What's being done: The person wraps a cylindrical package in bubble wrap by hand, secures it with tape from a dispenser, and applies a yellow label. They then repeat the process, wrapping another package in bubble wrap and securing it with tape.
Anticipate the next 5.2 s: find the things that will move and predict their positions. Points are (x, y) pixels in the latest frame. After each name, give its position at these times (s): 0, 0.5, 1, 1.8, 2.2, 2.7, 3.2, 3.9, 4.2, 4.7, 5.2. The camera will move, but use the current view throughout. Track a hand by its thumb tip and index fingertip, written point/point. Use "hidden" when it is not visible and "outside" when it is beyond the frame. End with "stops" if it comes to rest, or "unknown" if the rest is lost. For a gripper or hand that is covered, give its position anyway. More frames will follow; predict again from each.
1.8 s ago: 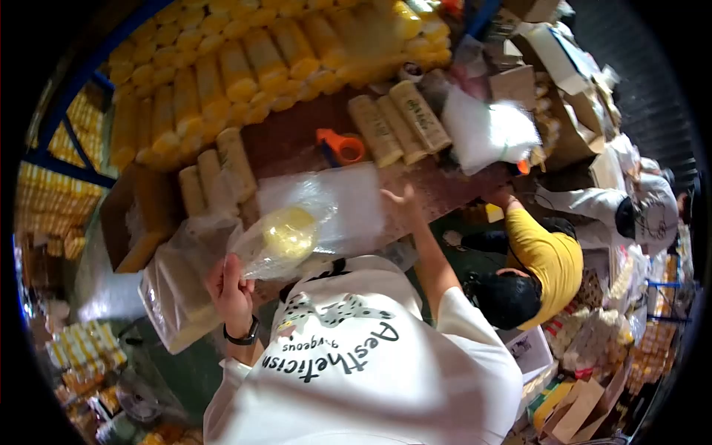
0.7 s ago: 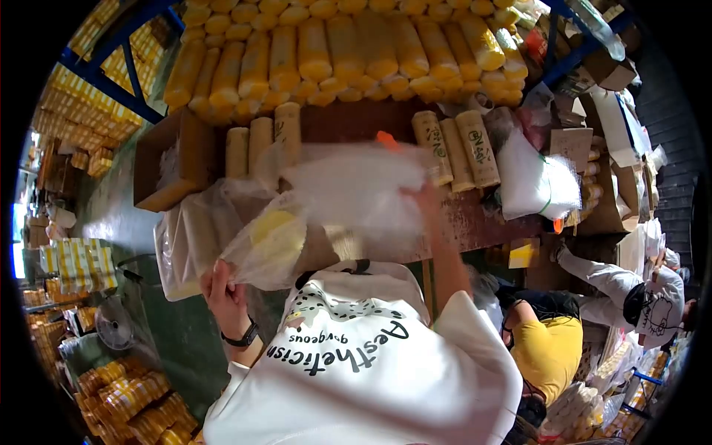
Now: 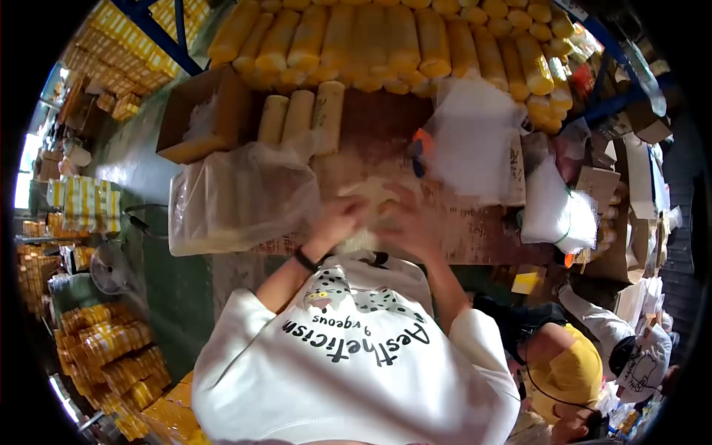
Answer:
cylindrical noodle package in clear bubble wrap: (367, 217) (382, 207) (375, 208) (384, 221) (394, 224) (402, 231) (405, 228) (403, 232) (402, 225) stops
stack of bubble wrap sheets: (473, 139) (473, 139) (473, 139) (473, 139) (473, 139) (473, 135) (456, 137) (489, 87) (460, 29) outside (375, 17)
single bubble wrap sheet: hidden hidden hidden hidden hidden hidden hidden hidden (547, 75) (482, 18) (505, 68)
left hand: (369, 203)/(369, 210) (349, 207)/(347, 176) (339, 230)/(345, 220) (353, 210)/(350, 207) (374, 237)/(377, 213) (399, 235)/(394, 231) (391, 238)/(394, 233) (397, 233)/(393, 230) (399, 230)/(393, 228) stops
right hand: (380, 220)/(383, 207) (442, 209)/(452, 203) (408, 231)/(404, 222) (414, 218)/(424, 219) (451, 182)/(440, 186) (458, 172)/(450, 170) (426, 164)/(440, 144) (430, 114)/(435, 107) (457, 52)/(451, 45) outside (419, 12)/(426, 6)

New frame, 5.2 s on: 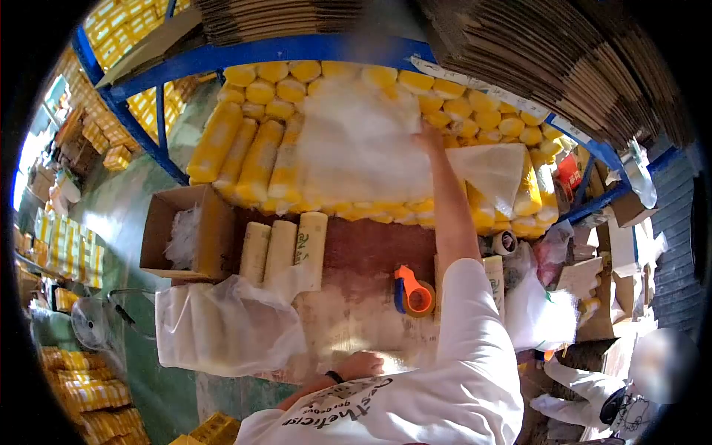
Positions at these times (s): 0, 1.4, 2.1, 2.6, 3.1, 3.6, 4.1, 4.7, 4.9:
cylindrical noodle package in clear bubble wrap: (380, 363) (368, 373) (399, 376) (403, 374) (409, 370) (382, 390) (392, 372) (401, 369) (400, 369)
stack of bubble wrap sheets: (362, 142) (389, 177) stops
left hand: (383, 370)/(375, 367) (405, 378)/(411, 364) (369, 387)/(374, 382) (377, 376)/(382, 373) (376, 372)/(384, 369) (409, 385)/(420, 381) (362, 379)/(358, 358) (358, 381)/(365, 376) (360, 383)/(365, 379)
right hand: (409, 134)/(415, 124) (417, 373)/(419, 369) (417, 381)/(411, 358) (434, 361)/(439, 357) (433, 376)/(431, 368) (415, 396)/(421, 373) (436, 369)/(435, 368) (450, 369)/(449, 361) (423, 384)/(420, 378)

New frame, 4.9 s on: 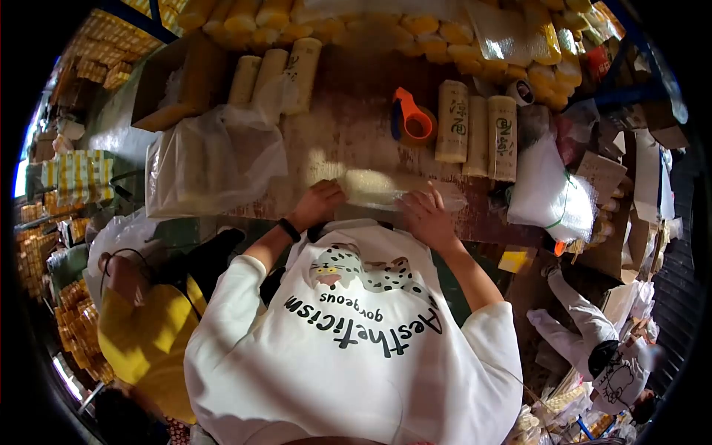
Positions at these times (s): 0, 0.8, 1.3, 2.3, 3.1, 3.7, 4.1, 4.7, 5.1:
cylindrical noodle package in clear bubble wrap: (384, 190) (373, 197) (379, 186) (395, 188) (369, 174) (373, 177) (368, 176) (377, 178) (377, 178)
orange and blue tape dispenser: (412, 119) (412, 119) (412, 119) (412, 119) (412, 119) (411, 119) (411, 111) (406, 199) (383, 232)
left hand: (337, 206)/(343, 200) (352, 200)/(349, 200) (352, 175)/(353, 174) (379, 208)/(396, 176) (363, 183)/(364, 158) (374, 193)/(373, 164) (379, 196)/(374, 165) (388, 168)/(398, 163) (356, 202)/(362, 199)
right hand: (411, 216)/(408, 205) (413, 225)/(416, 214) (418, 191)/(419, 190) (409, 196)/(411, 179) (391, 190)/(390, 165) (395, 143)/(406, 133) (400, 129)/(410, 129) (409, 233)/(419, 216) (392, 266)/(400, 244)

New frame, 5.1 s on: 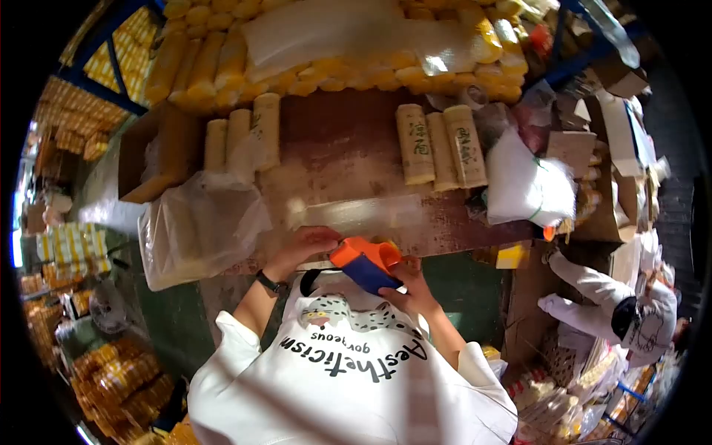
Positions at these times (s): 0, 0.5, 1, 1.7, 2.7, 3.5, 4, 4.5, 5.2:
cylindrical noodle package in clear bubble wrap: (362, 215) (362, 215) (362, 215) (362, 215) (362, 215) (362, 215) (362, 215) (351, 211) (318, 221)
orange and blue tape dispenser: (367, 265) (369, 280) (383, 308) (432, 321) (336, 278) (318, 185) (319, 179) (335, 170) (343, 184)
left hand: (335, 244)/(341, 239) (340, 239)/(352, 246) (365, 267)/(369, 265) (390, 293)/(392, 292) (310, 275)/(311, 273) (321, 253)/(321, 252) (323, 239)/(321, 244) (348, 200)/(306, 221) (337, 234)/(304, 208)
right hand: (382, 293)/(385, 272) (374, 304)/(382, 286) (381, 330)/(391, 303) (437, 335)/(439, 318) (344, 294)/(347, 264) (319, 190)/(308, 173) (318, 185)/(309, 169) (334, 177)/(332, 157) (339, 186)/(356, 176)

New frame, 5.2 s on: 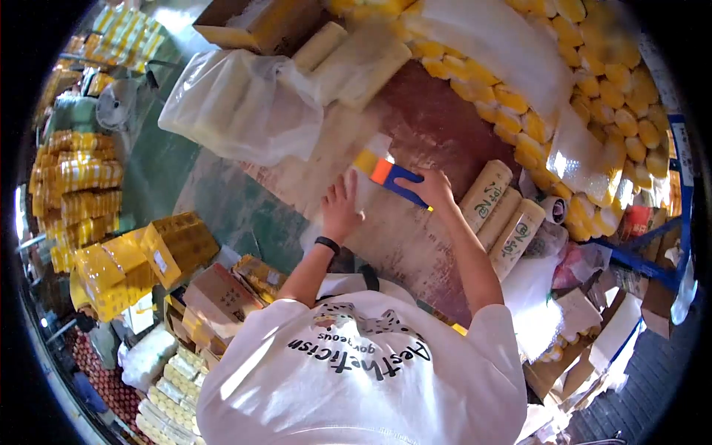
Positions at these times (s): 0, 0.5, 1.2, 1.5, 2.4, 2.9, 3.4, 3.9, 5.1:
cylindrical noodle package in clear bubble wrap: (350, 189) (343, 175) (337, 180) (338, 171) (343, 185) (333, 173) (330, 177) (332, 172) (356, 188)
orange and blue tape dispenser: (400, 182) (396, 206) (394, 231) (390, 232) (390, 217) (380, 208) (384, 217) (385, 220) (342, 248)
left hand: (357, 215)/(350, 172) (334, 192)/(350, 149) (344, 197)/(356, 156) (339, 187)/(357, 149) (354, 199)/(362, 161) (345, 193)/(349, 151) (344, 184)/(354, 156) (346, 181)/(353, 152) (344, 164)/(344, 160)
right hand: (397, 182)/(416, 185) (395, 202)/(410, 218) (393, 229)/(404, 241) (389, 231)/(401, 246) (385, 206)/(400, 225) (375, 201)/(392, 222) (383, 204)/(391, 215) (377, 206)/(398, 219) (338, 256)/(352, 256)

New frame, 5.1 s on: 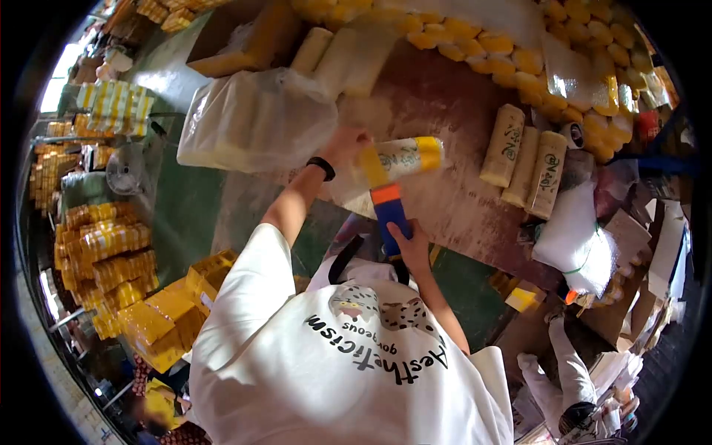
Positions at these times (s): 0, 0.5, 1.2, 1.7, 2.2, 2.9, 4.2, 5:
cylindrical noodle package in clear bubble wrap: (387, 162) (380, 152) (395, 144) (385, 135) (394, 140) (380, 140) stops
orange and blue tape dispenser: (390, 219) (377, 202) (415, 196) (404, 179) (405, 191) (403, 176) (447, 264) (447, 264)
left hand: (369, 142)/(368, 140) (352, 152)/(360, 125) (383, 167)/(373, 132) (366, 159)/(374, 120) (389, 158)/(386, 135) (298, 159)/(298, 130) (426, 338)/(396, 328) (427, 340)/(404, 303)
right hand: (390, 226)/(402, 226) (374, 200)/(387, 212) (414, 193)/(431, 208) (401, 168)/(417, 185) (403, 186)/(421, 201) (406, 174)/(423, 176) (419, 334)/(449, 340) (419, 331)/(445, 337)

